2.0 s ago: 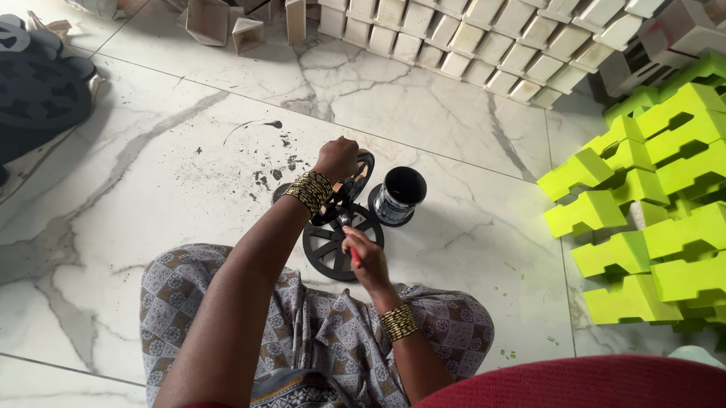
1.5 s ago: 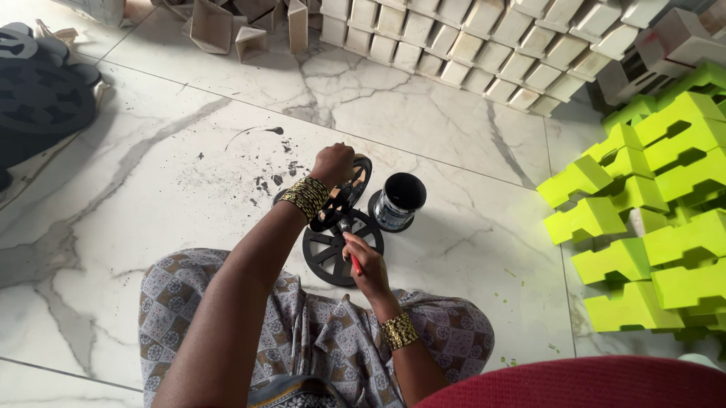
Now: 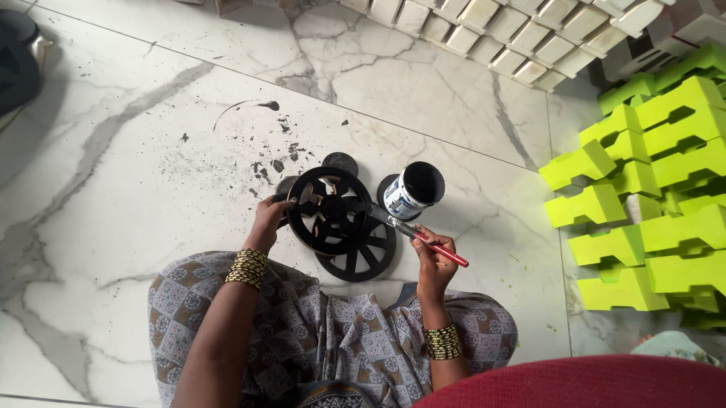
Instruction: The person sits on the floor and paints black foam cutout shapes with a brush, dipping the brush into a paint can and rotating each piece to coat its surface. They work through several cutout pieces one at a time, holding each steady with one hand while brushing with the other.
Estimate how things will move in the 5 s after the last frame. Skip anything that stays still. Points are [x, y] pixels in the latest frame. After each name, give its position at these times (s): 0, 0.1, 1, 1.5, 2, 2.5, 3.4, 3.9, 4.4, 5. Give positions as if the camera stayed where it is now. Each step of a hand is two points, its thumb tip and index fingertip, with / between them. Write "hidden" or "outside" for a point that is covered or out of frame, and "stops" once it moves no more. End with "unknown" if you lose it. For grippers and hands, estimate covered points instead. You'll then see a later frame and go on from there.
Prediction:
black round cutout with tan unpainted edges: [330, 210] [329, 208] [327, 189] [315, 183] [314, 186] [311, 188] [321, 172] stops
red-handled paintbrush: [417, 236] [421, 235] [424, 223] [427, 225] [478, 186] [418, 177] [456, 197] [378, 227] [359, 224] [387, 226]
left hand: [294, 200]/[296, 198] [294, 200]/[297, 198] [307, 207]/[296, 190] [306, 163]/[306, 150] [293, 174]/[301, 145] [292, 172]/[303, 148] [320, 151]/[321, 134] [321, 147]/[323, 139] [325, 148]/[325, 141] [319, 152]/[324, 141]
right hand: [417, 239]/[428, 239] [421, 237]/[431, 237] [426, 226]/[437, 228] [428, 225]/[440, 227] [483, 188]/[495, 192] [410, 172]/[424, 174] [468, 196]/[467, 199] [371, 225]/[381, 227] [353, 226]/[365, 228] [382, 226]/[388, 228]

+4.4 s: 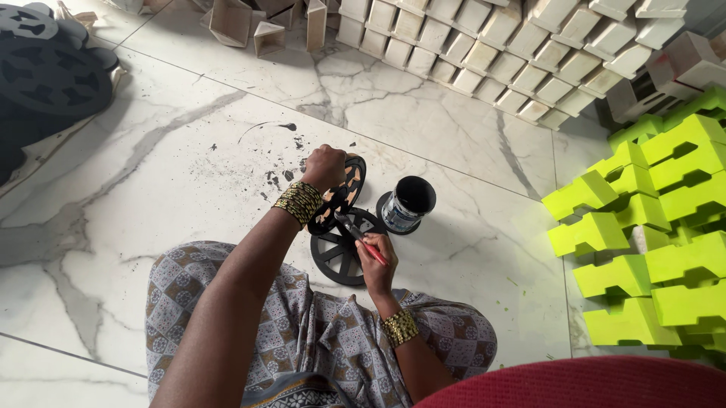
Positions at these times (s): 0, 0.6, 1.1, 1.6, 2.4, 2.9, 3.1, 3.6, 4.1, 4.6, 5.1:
red-handled paintbrush: [363, 239] [390, 245] [370, 234] [373, 240] [377, 235] [368, 235] [378, 239] [372, 233] stops
left hand: [339, 171]/[340, 165] [333, 174]/[339, 165] [339, 174]/[343, 165] [338, 174]/[343, 166] [338, 175]/[346, 164] [334, 175]/[341, 163] [333, 176]/[341, 162] [327, 174]/[331, 158] [314, 178]/[323, 156] [315, 174]/[326, 156] [315, 176]/[331, 157]
right hand: [358, 241]/[368, 243] [386, 245]/[391, 247] [365, 237]/[369, 235] [367, 242]/[370, 239] [369, 235]/[376, 234] [367, 242]/[367, 240] [373, 243]/[378, 243] [366, 238]/[372, 239] [359, 235]/[362, 235] [365, 230]/[369, 231] [367, 231]/[374, 231]

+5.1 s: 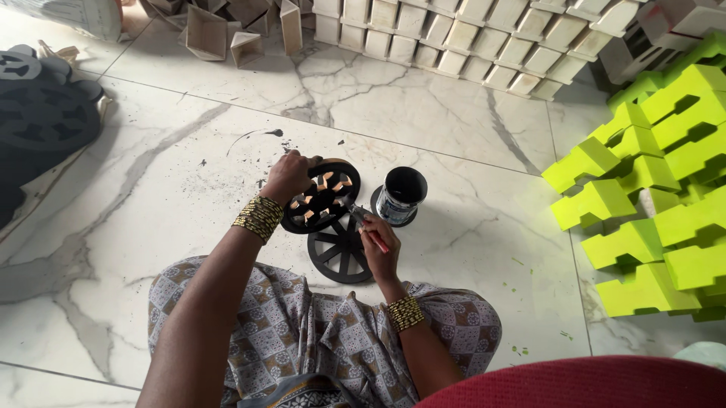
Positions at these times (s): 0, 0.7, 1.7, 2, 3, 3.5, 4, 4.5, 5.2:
red-handled paintbrush: [365, 226] [369, 228] [379, 235] [352, 243] [344, 249] [342, 256] [339, 245] stops
left hand: [305, 179]/[320, 159] [316, 182]/[323, 159] [326, 174]/[327, 157] [325, 172]/[328, 158] stops
right hand: [362, 228]/[368, 227] [366, 233]/[372, 232] [376, 236]/[383, 237] [347, 245]/[356, 243] [341, 256]/[343, 253] [341, 258]/[337, 261] [336, 251]/[341, 247] [336, 257]/[339, 253] [335, 257]/[337, 254]

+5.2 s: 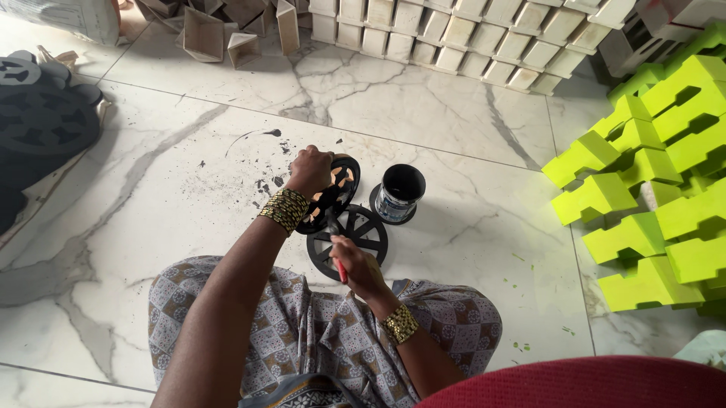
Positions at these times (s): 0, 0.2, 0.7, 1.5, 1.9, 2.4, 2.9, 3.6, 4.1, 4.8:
black round cutout with tan unpainted edges: [327, 194] [324, 194] [327, 195] [333, 197] [329, 197] [320, 200] [310, 211] [314, 204] [319, 199] [329, 200]
red-handled paintbrush: [337, 247] [367, 239] [360, 234] [380, 223] [377, 224] [440, 201] [403, 201] [461, 208] [464, 207] [388, 204]
left hand: [326, 173]/[330, 161] [321, 169]/[325, 156] [324, 171]/[329, 158] [328, 176]/[342, 163] [326, 180]/[339, 163] [313, 187]/[322, 169] [295, 199]/[306, 182] [302, 186]/[318, 168] [318, 183]/[324, 162] [331, 178]/[340, 165]
right hand: [335, 256]/[337, 253] [361, 235]/[362, 238] [355, 235]/[362, 235] [375, 220]/[381, 222] [372, 225]/[378, 227] [436, 201]/[443, 202] [398, 200]/[402, 198] [475, 205]/[478, 211] [474, 206]/[474, 209] [386, 205]/[391, 202]

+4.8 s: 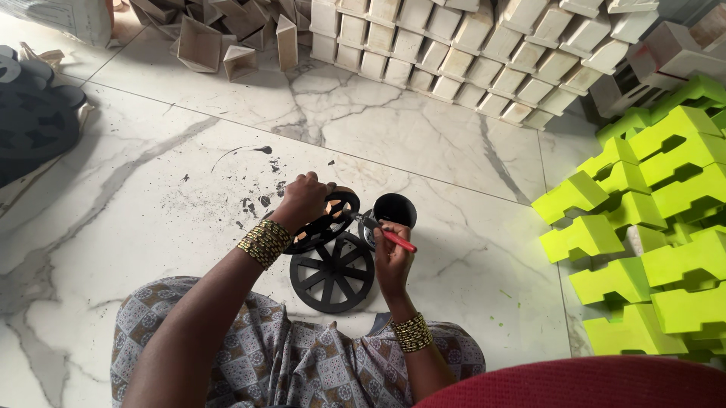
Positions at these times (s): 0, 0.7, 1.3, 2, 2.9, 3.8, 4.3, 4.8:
black round cutout with tan unpainted edges: [320, 221] [321, 220] [322, 221] [322, 220] [317, 220] [315, 218] [313, 205] [299, 224]
red-handled paintbrush: [380, 230] [385, 232] [368, 234] [370, 237] [387, 231] [394, 234] [388, 230] [399, 233]
left hand: [324, 199]/[334, 185] [324, 203]/[333, 187] [327, 198]/[334, 189] [325, 205]/[334, 188] [320, 197]/[327, 183] [290, 224]/[288, 181] [288, 192]/[282, 188] [290, 203]/[291, 197]
right hand: [379, 231]/[383, 229] [382, 230]/[388, 228] [365, 238]/[370, 236] [365, 241]/[370, 239] [381, 233]/[386, 231] [388, 232]/[394, 231] [387, 228]/[391, 226] [397, 232]/[401, 230]

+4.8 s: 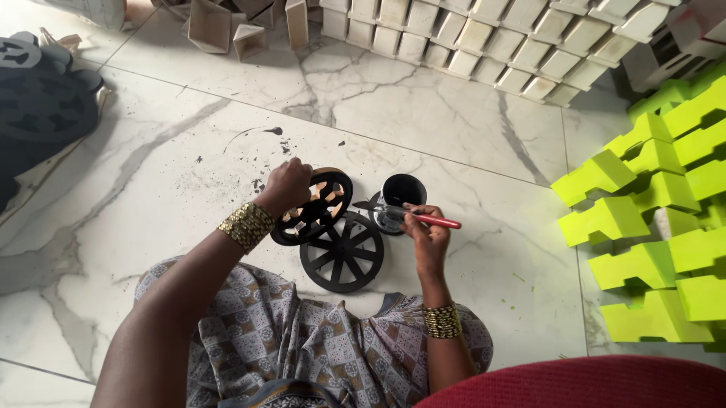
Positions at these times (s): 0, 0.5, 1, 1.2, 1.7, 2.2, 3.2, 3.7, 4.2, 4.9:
black round cutout with tan unpainted edges: [312, 206] [324, 205] [331, 204] stops
red-handled paintbrush: [412, 215] [369, 236] [364, 235] [361, 234] [369, 235] [362, 240] [362, 243] [374, 245] [347, 250] [339, 255]
left hand: [302, 185]/[304, 179] [324, 184]/[322, 177] [338, 183]/[333, 176] [345, 184]/[337, 177] [351, 188]/[346, 176] [336, 180]/[330, 172] [341, 182]/[332, 174] [337, 180]/[331, 172] [337, 179]/[335, 171] [341, 180]/[338, 173]
right hand: [409, 215]/[414, 213] [368, 237]/[365, 236] [362, 241]/[363, 237] [369, 244]/[362, 242] [374, 241]/[368, 239] [358, 246]/[361, 242] [364, 251]/[361, 245] [371, 250]/[378, 245] [342, 255]/[352, 250] [335, 264]/[334, 258]

